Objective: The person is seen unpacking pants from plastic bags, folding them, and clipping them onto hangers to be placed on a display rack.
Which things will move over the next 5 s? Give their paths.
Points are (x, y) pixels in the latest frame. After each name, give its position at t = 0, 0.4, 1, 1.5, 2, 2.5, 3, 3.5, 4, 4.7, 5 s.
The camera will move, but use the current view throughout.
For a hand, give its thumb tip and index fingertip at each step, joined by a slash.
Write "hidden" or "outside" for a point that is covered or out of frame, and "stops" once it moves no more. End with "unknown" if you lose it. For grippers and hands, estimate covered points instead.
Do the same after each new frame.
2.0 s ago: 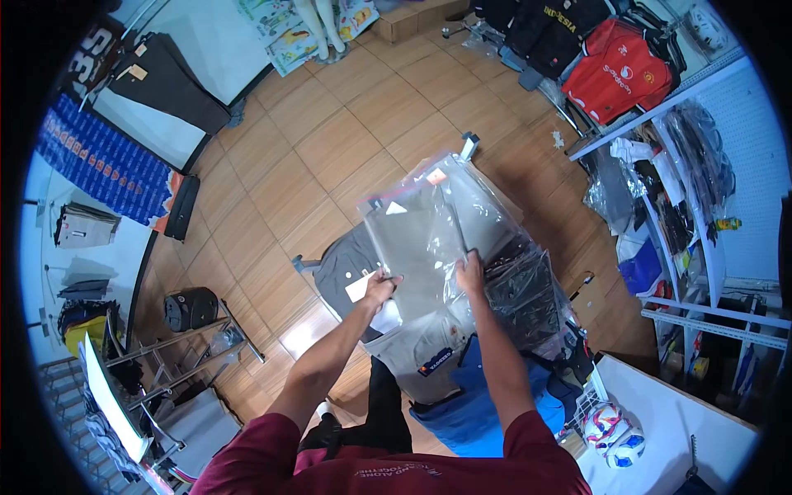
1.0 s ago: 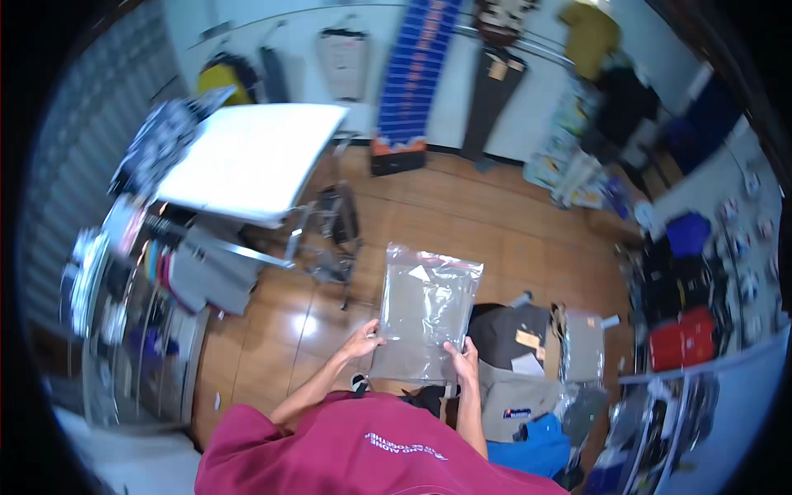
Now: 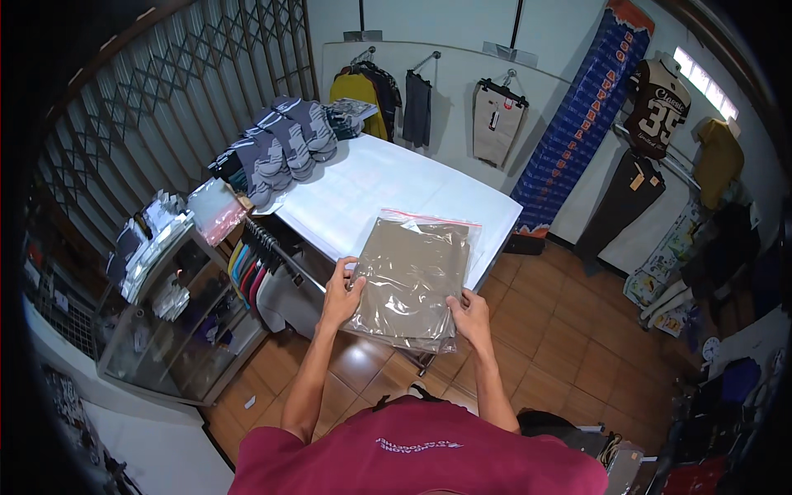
khaki pants: (410, 282) (407, 242) (398, 206) (396, 205) (389, 197) (392, 203) (408, 206) (408, 201) (401, 194) stops
clear plastic bag with red zip strip: (411, 278) (410, 248) (412, 219) (412, 217) (408, 215) (410, 218) (418, 222) (418, 216) stops
left hand: (362, 281)/(355, 262) (363, 247)/(362, 238) (382, 247)/(384, 225) (365, 249)/(373, 245) (360, 217)/(368, 210) (358, 234)/(368, 235) (386, 186)/(393, 190) (391, 198)/(398, 195) (379, 268)/(385, 262) (394, 257)/(394, 256) (392, 254)/(391, 253)
right hand: (448, 300)/(451, 292) (441, 273)/(454, 269) (449, 232)/(470, 225) (444, 228)/(456, 233) (407, 250)/(426, 248) (435, 229)/(446, 222) (402, 251)/(418, 246) (398, 252)/(412, 242) (405, 279)/(410, 274) (408, 273)/(425, 275) (430, 276)/(449, 277)

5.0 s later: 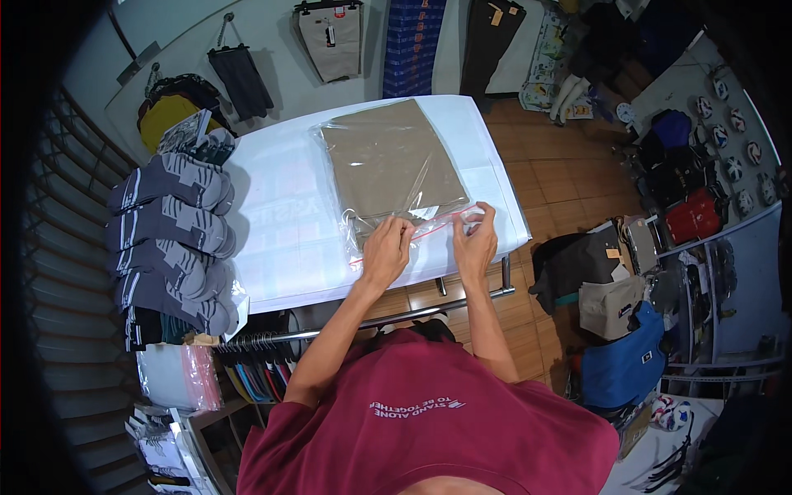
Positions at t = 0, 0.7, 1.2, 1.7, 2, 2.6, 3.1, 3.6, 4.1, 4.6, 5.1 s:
left hand: (411, 230)/(406, 230) (409, 230)/(406, 230) (387, 221)/(386, 222) (401, 239)/(387, 228) (388, 257)/(347, 237) (390, 261)/(331, 263) (378, 261)/(325, 268) (358, 257)/(335, 261) (346, 257)/(342, 255) (346, 265)/(342, 259) (352, 208)/(340, 199)
right hand: (459, 219)/(478, 206) (463, 215)/(477, 200) (475, 215)/(472, 219) (461, 225)/(468, 207) (412, 238)/(406, 228) (397, 245)/(394, 242) (393, 238)/(390, 236) (388, 213)/(386, 210) (413, 222)/(402, 212) (457, 221)/(465, 204) (388, 231)/(404, 198)

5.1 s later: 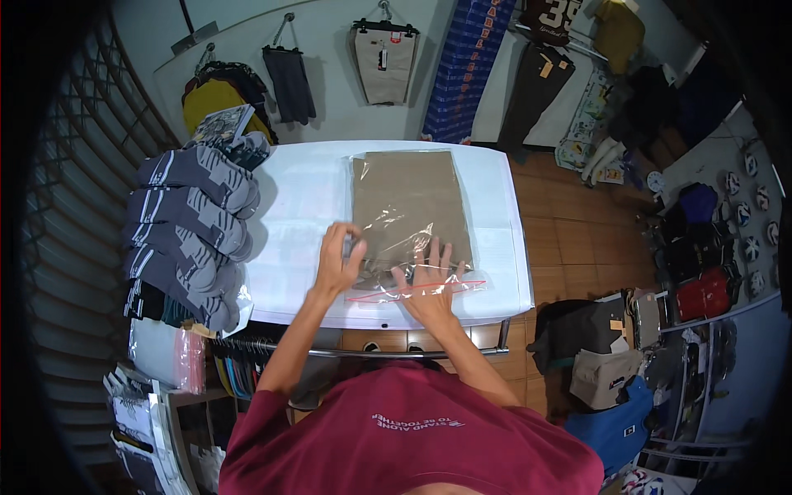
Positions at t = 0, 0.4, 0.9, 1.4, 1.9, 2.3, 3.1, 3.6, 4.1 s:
khaki pants: (408, 214) (404, 207) (403, 227) (406, 263) stops
clear plastic bag with red zip strip: (408, 222) (405, 214) (404, 216) (406, 212) (397, 214) (400, 212) (398, 143) (349, 155) (174, 270)
left hand: (367, 246)/(357, 235) (377, 173)/(354, 155) (381, 165)/(357, 158) (380, 165)/(357, 158) (344, 193)/(339, 194) (345, 190)/(346, 194) (323, 131)/(325, 134) (256, 133)/(262, 124) (119, 283)/(106, 274)
right hand: (397, 274)/(419, 245) (386, 243)/(407, 213) (386, 268)/(408, 237) (386, 309)/(412, 278) (457, 211)/(465, 214) (440, 175)/(440, 182) (464, 117)/(460, 117) (429, 98)/(420, 91) (256, 222)/(254, 211)

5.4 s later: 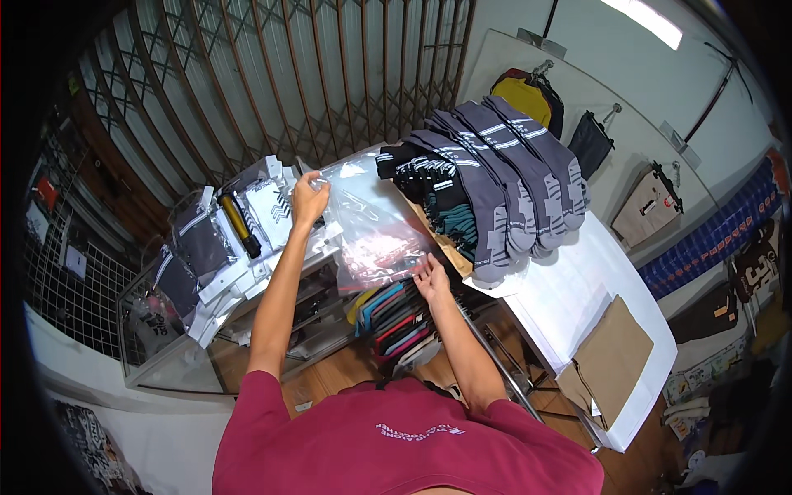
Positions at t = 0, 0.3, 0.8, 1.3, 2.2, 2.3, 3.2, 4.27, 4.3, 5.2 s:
khaki pants: (610, 360) (610, 360) (610, 360) (610, 360) (610, 360) (610, 360) (605, 347) (618, 326) (619, 325) (610, 326)
left hand: (327, 184)/(316, 174) (329, 209)/(325, 207) (338, 200)/(328, 194) (347, 206)/(340, 194) (435, 310)/(435, 311) (475, 339)/(477, 336) (566, 336)/(571, 333) (586, 338)/(595, 331) (586, 335)/(595, 329) (613, 283)/(613, 272)
right hand: (426, 256)/(421, 256) (410, 276)/(405, 274) (404, 259)/(402, 257) (405, 250)/(407, 251) (528, 335)/(520, 335) (566, 336)/(559, 335) (636, 360)/(638, 358) (625, 339)/(634, 332) (625, 338)/(634, 331) (644, 334)/(652, 328)

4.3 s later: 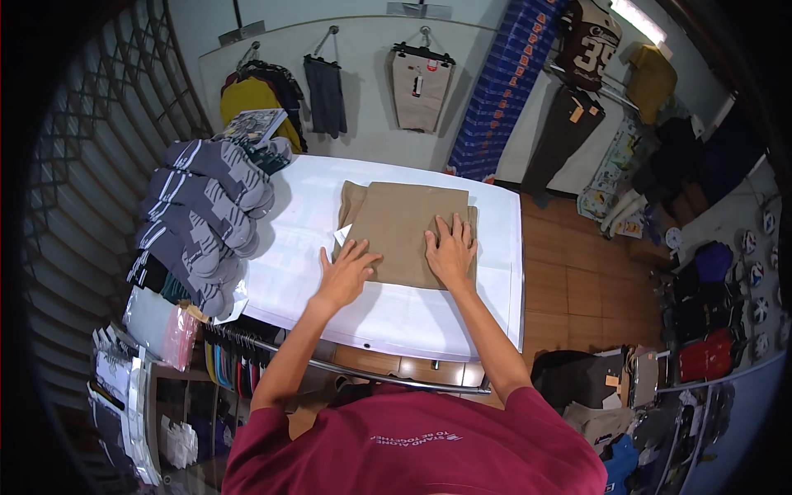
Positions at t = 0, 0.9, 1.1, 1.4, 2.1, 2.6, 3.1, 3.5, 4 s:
khaki pants: (407, 233) (415, 234) (409, 234) (415, 233) (403, 291) (404, 285) (405, 280) stops
left hand: (370, 273)/(378, 259) (383, 193)/(378, 183) (378, 196)/(374, 191) (364, 246)/(364, 239) (339, 369)/(351, 361) (341, 359)/(350, 350) (393, 249)/(392, 229) (396, 214)/(384, 190) (398, 212)/(390, 190)
right hand: (430, 237)/(441, 221) (461, 211)/(468, 199) (463, 213)/(466, 206) (472, 259)/(473, 247) (451, 384)/(447, 371) (453, 369)/(453, 357) (458, 255)/(464, 241) (456, 221)/(468, 206) (457, 230)/(453, 221)

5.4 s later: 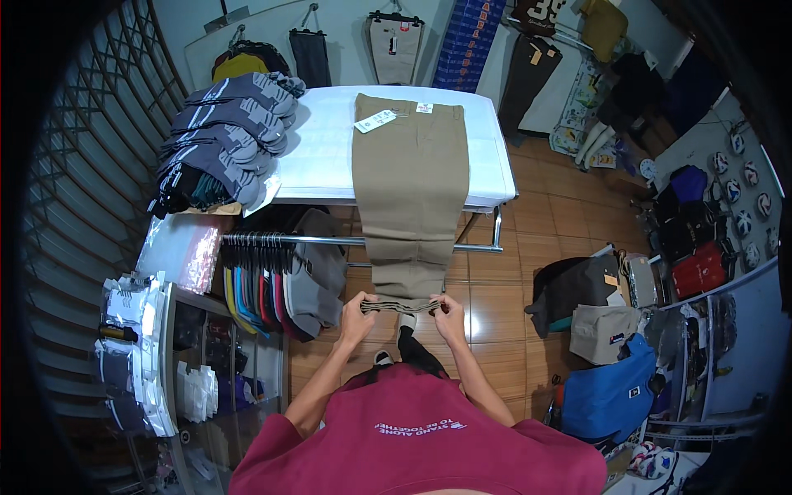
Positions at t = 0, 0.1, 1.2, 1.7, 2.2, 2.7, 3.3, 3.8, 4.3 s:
khaki pants: (410, 192) (410, 192) (395, 182) (395, 182) (395, 182) hidden hidden hidden hidden
left hand: (373, 310)/(373, 301) (373, 310)/(373, 301) (354, 365)/(354, 366) (356, 395)/(358, 398) (387, 410)/(390, 408) (414, 456)/(415, 453) outside outside outside
right hand: (435, 307)/(430, 302) (434, 306)/(429, 303) (441, 350)/(441, 352) (440, 353)/(441, 355) (389, 307)/(393, 311) (335, 392)/(340, 391) outside outside outside

